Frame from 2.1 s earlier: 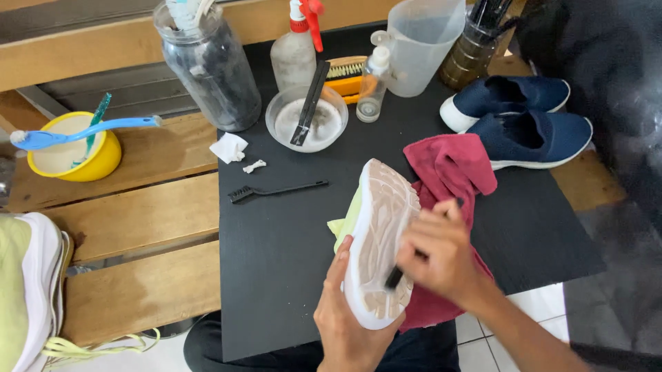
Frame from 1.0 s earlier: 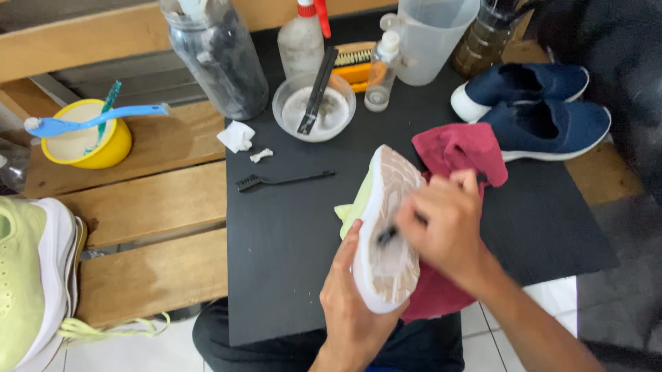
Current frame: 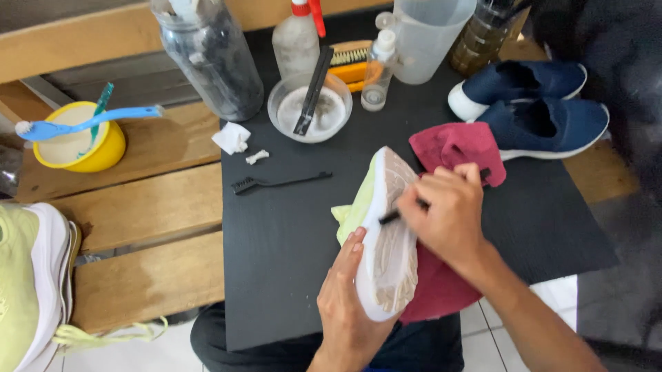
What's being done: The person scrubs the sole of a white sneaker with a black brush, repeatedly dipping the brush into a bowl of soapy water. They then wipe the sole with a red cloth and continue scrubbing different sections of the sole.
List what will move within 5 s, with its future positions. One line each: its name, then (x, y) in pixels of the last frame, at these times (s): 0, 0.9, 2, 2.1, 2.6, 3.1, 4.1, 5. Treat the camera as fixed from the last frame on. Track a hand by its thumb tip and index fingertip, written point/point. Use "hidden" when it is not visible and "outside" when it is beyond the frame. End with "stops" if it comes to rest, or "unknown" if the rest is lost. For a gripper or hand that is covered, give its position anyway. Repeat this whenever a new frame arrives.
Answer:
light green sneaker with white and beige sole: (383, 234) (381, 233) (375, 232) (377, 234) (373, 231) (369, 230) (366, 230) (368, 237)
small black brush with white bristles: (428, 199) (415, 235) (423, 210) (411, 238) (407, 237) (405, 225) (400, 216) (412, 199)
left hand: (404, 277)/(360, 246) (404, 281)/(353, 249) (399, 280)/(344, 244) (401, 281)/(345, 245) (397, 285)/(338, 241) (398, 288)/(334, 241) (394, 287)/(331, 243) (395, 291)/(329, 248)
right hand: (414, 185)/(426, 213) (394, 219)/(405, 246) (415, 194)/(424, 224) (391, 227)/(398, 249) (391, 221)/(400, 252) (389, 214)/(396, 241) (384, 202)/(392, 226) (397, 187)/(403, 210)

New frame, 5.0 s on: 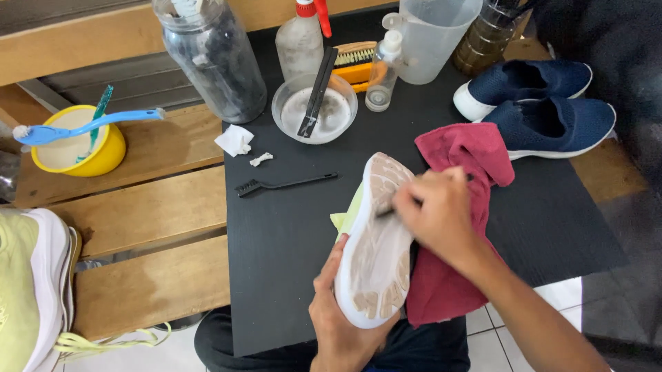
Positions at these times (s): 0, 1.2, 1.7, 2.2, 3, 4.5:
light green sneaker with white and beige sole: (375, 240) (373, 237) (371, 238) (371, 233) (356, 228) (370, 225)
small black brush with white bristles: (419, 200) (416, 227) (437, 214) (442, 215) (362, 100) (434, 208)
left hand: (404, 295)/(337, 252) (401, 291)/(337, 249) (398, 297)/(328, 246) (398, 290)/(329, 243) (383, 289)/(311, 229) (398, 280)/(324, 234)
right hand: (403, 189)/(410, 212) (396, 215)/(411, 237) (426, 206)/(437, 229) (431, 204)/(437, 225) (347, 106)/(348, 108) (412, 190)/(428, 218)

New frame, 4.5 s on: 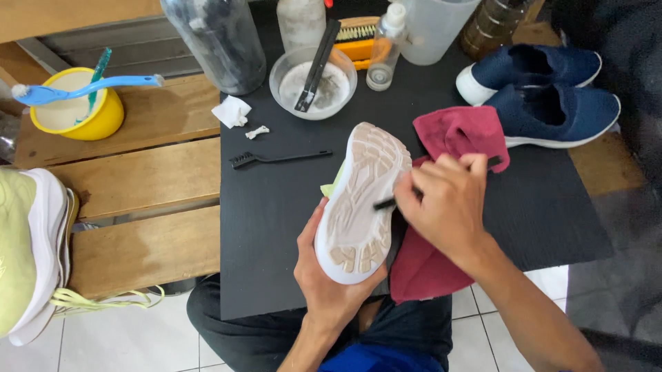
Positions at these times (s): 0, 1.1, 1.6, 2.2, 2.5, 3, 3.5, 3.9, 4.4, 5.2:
light green sneaker with white and beige sole: (362, 203) (344, 203) (344, 205) (354, 205) (360, 207) (366, 206) (369, 208) (372, 209) (370, 205) (363, 202)
small black brush with white bristles: (427, 189) (400, 215) (403, 213) (419, 188) (424, 183) (429, 183) (429, 185) (432, 186) (437, 181) (425, 225)
left hand: (386, 257)/(317, 208) (357, 257)/(298, 203) (365, 252)/(299, 207) (375, 259)/(309, 202) (380, 264)/(318, 204) (387, 264)/(323, 203) (389, 268)/(329, 205) (393, 268)/(334, 210) (391, 261)/(332, 207) (374, 262)/(319, 199)
right hand: (407, 170)/(421, 199) (380, 198)/(398, 228) (386, 190)/(400, 226) (405, 171)/(419, 197) (407, 169)/(422, 196) (411, 174)/(420, 194) (411, 173)/(422, 195) (410, 177)/(429, 200) (416, 170)/(431, 193) (402, 211)/(417, 233)

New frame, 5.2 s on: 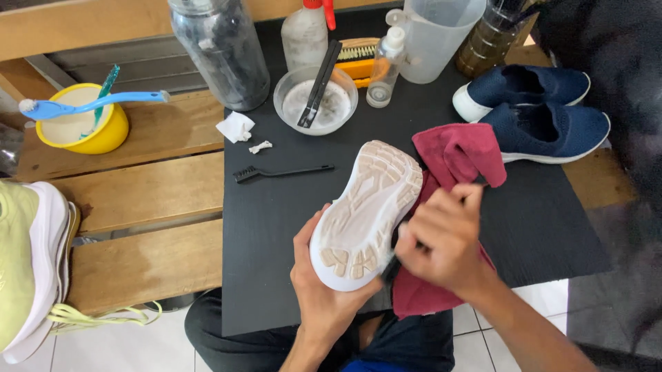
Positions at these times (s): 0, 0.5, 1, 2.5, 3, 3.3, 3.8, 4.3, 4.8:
light green sneaker with white and beige sole: (365, 214) (364, 215) (363, 216) (369, 220) (370, 221) (362, 218) (342, 208) (340, 201) (338, 200)
small black brush with white bristles: (427, 237) (427, 234) (425, 235) (435, 202) (436, 193) (420, 199) (385, 208) (377, 202) (380, 195)
left hand: (377, 274)/(321, 212) (379, 272)/(321, 211) (377, 273)/(318, 213) (387, 279)/(325, 218) (388, 278)/(326, 218) (376, 280)/(326, 212) (346, 261)/(329, 175) (342, 256)/(329, 168) (346, 256)/(323, 168)
right hand: (404, 223)/(419, 244) (406, 219)/(425, 245) (401, 223)/(418, 243) (411, 192)/(428, 217) (411, 183)/(427, 206) (398, 195)/(415, 216) (357, 216)/(377, 225) (351, 211)/(374, 224) (358, 203)/(376, 216)

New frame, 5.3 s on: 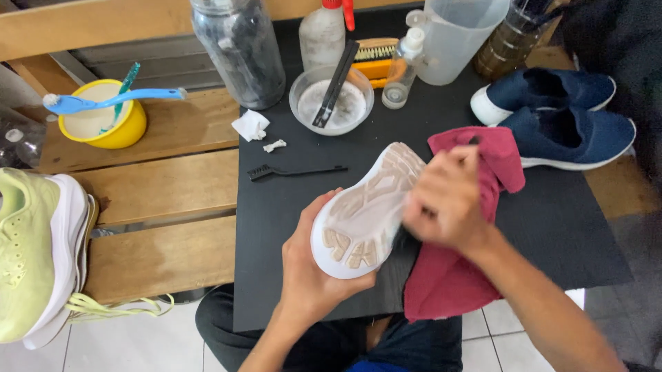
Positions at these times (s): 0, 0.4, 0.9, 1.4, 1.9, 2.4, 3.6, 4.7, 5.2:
light green sneaker with white and beige sole: (367, 211) (381, 218) (384, 220) (382, 217) (389, 220) (381, 215) (380, 217) (404, 214) (401, 214)
small black brush with white bristles: (432, 197) (438, 222) (438, 254) (438, 261) (443, 271) (431, 220) (384, 87) (444, 241) (442, 234)
left hand: (373, 271)/(334, 194) (395, 275)/(336, 209) (395, 277)/(335, 216) (396, 273)/(333, 215) (401, 272)/(343, 211) (391, 278)/(344, 203) (392, 275)/(339, 202) (407, 261)/(372, 204) (412, 270)/(371, 203)
right hand: (411, 188)/(424, 210) (419, 209)/(435, 236) (424, 228)/(443, 266) (424, 235)/(441, 273) (423, 251)/(442, 273) (410, 217)/(427, 238) (366, 90)/(370, 84) (411, 240)/(436, 256) (412, 234)/(435, 255)

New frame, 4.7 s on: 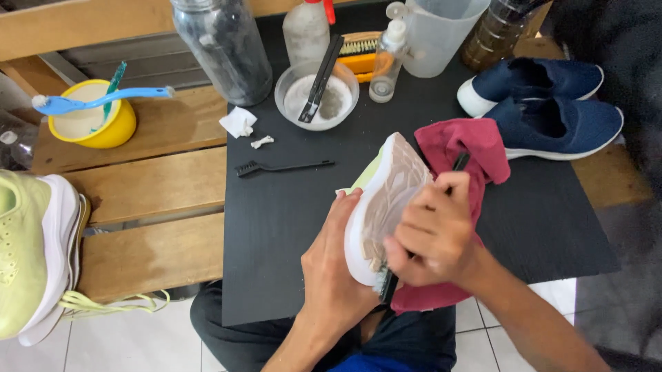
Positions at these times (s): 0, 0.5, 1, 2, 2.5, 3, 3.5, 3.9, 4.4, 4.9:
light green sneaker with white and beige sole: (386, 207) (384, 206) (377, 204) (375, 205) (372, 203) (360, 198) (370, 201) (371, 199) stops
small black brush with white bristles: (422, 231) (420, 225) (414, 209) (424, 198) (415, 219) (415, 239) (430, 251) (439, 234) (434, 240) (427, 246)
left hand: (389, 253)/(354, 197) (395, 261)/(353, 196) (393, 266)/(348, 193) (390, 266)/(342, 192) (380, 257)/(334, 189) (381, 237)/(319, 193) (400, 248)/(329, 205) (403, 254)/(331, 209) (389, 246)/(330, 197) (387, 240)/(334, 203)
right hand: (389, 231)/(415, 247) (389, 225)/(414, 246) (383, 215)/(405, 232) (394, 194)/(419, 216) (392, 220)/(412, 242) (388, 228)/(408, 249) (412, 222)/(426, 256) (426, 209)/(441, 247) (421, 215)/(436, 252) (407, 224)/(425, 254)

